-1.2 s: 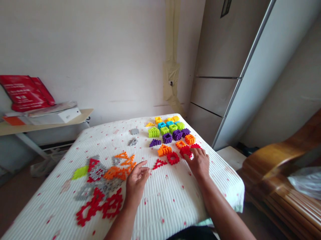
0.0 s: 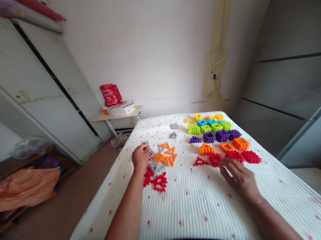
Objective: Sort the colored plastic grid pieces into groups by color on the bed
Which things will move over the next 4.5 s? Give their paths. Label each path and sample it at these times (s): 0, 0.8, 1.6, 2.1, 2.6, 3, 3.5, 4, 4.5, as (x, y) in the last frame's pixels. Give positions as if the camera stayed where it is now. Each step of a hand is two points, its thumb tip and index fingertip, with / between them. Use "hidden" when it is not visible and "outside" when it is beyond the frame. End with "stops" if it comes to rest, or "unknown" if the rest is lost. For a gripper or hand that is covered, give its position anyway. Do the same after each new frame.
red triangle piece: hidden (143, 144) (191, 165) (192, 170) (195, 174) (195, 163) (200, 161) stops
left hand: (148, 149)/(149, 147) (142, 148)/(142, 147) (188, 170)/(190, 169) (193, 175)/(190, 179) (185, 177)/(187, 179) (187, 169)/(188, 171) (191, 165)/(192, 168) stops
right hand: (222, 168)/(219, 166) (223, 167)/(218, 166) (199, 168)/(199, 170) (197, 173)/(196, 178) (207, 178)/(205, 182) (213, 177)/(211, 179) stops

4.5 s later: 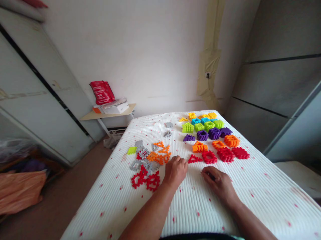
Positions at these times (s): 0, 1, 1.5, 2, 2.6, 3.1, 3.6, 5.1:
red square grid piece: (143, 154) (148, 151) (151, 150) (182, 159) (195, 156) (233, 150) (230, 150) (226, 152)
left hand: (184, 162)/(184, 165) (140, 151)/(135, 147) (145, 148)/(151, 147) (175, 162)/(177, 154) (175, 163)/(177, 155) (173, 162)/(175, 155) (173, 163)/(175, 155) (140, 178)/(140, 177)
right hand: (204, 174)/(203, 176) (202, 175)/(200, 178) (201, 174)/(199, 176) (183, 167)/(184, 156) (196, 163)/(195, 150) (235, 156)/(225, 145) (235, 156)/(223, 146) (202, 183)/(202, 187)

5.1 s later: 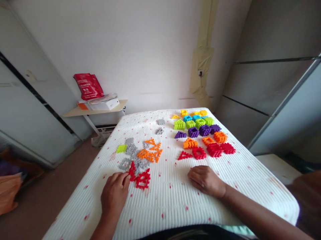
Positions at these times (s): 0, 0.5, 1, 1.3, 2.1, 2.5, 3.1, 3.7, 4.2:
red triangle piece: (132, 169) (132, 169) (126, 170) (130, 166) (130, 163) (131, 160) (163, 154) (185, 155) (186, 154)
left hand: (129, 177)/(130, 176) (130, 176)/(128, 177) (126, 175)/(127, 176) (124, 177)/(128, 167) (124, 167)/(126, 163) (124, 167)/(125, 167) (155, 160)/(157, 161) (177, 158)/(180, 160) (178, 159)/(180, 160)

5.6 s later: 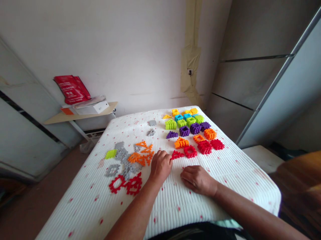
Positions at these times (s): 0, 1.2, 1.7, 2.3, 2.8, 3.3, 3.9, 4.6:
red square piece with arched hole: (134, 186) (134, 186) (133, 186) (154, 173) (174, 170) (175, 172) (176, 172) (189, 150)
left hand: (170, 160)/(171, 160) (125, 176)/(128, 176) (128, 194)/(132, 176) (150, 178)/(150, 167) (171, 177)/(171, 167) (170, 180)/(168, 169) (168, 178)/(168, 172) (160, 168)/(162, 167)
right hand: (184, 179)/(186, 183) (183, 179)/(185, 184) (183, 178)/(185, 183) (183, 178)/(185, 182) (183, 175)/(183, 176) (181, 179)/(180, 173) (179, 178)/(181, 176) (192, 154)/(192, 152)

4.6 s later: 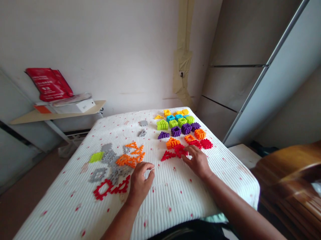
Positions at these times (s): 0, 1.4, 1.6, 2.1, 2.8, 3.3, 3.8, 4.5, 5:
red triangle piece: (122, 187) (122, 187) (118, 188) (127, 187) (133, 191) (146, 177) (164, 156) (168, 156) (167, 169)
left hand: (150, 170)/(153, 169) (128, 183)/(134, 183) (110, 195)/(115, 188) (125, 201)/(126, 197) (125, 191)/(131, 184) (140, 185)/(140, 185) (158, 161)/(159, 161) (161, 162)/(162, 161) (167, 174)/(168, 179)
right hand: (183, 154)/(183, 152) (177, 172)/(176, 173) (175, 173)/(175, 175) (174, 174)/(174, 176) (173, 173)/(176, 177) (174, 173)/(175, 176) (178, 168)/(175, 169) (181, 165)/(176, 161) (173, 172)/(169, 163)

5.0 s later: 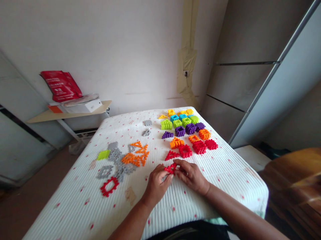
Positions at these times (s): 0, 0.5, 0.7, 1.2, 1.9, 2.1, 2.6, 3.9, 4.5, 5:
red triangle piece: (171, 169) (172, 168) (173, 169) (172, 170) (172, 168) (170, 161) (171, 154) stops
red square frame piece: (110, 187) (110, 187) (110, 187) (110, 187) (110, 187) (110, 187) (110, 187) (110, 187) (110, 187) (141, 183)
left hand: (171, 174)/(172, 178) (162, 171)/(166, 168) (165, 172)/(168, 172) (164, 171)/(166, 174) (165, 172)/(167, 171) (163, 167)/(164, 166) (165, 158)/(166, 158) (147, 171)/(150, 172) (110, 192)/(107, 184) (146, 186)/(137, 183)
right hand: (177, 172)/(173, 163) (179, 167)/(173, 162) (179, 168)/(173, 163) (180, 168)/(178, 168) (179, 165)/(178, 169) (181, 165)/(181, 170) (183, 167)/(182, 172) stops

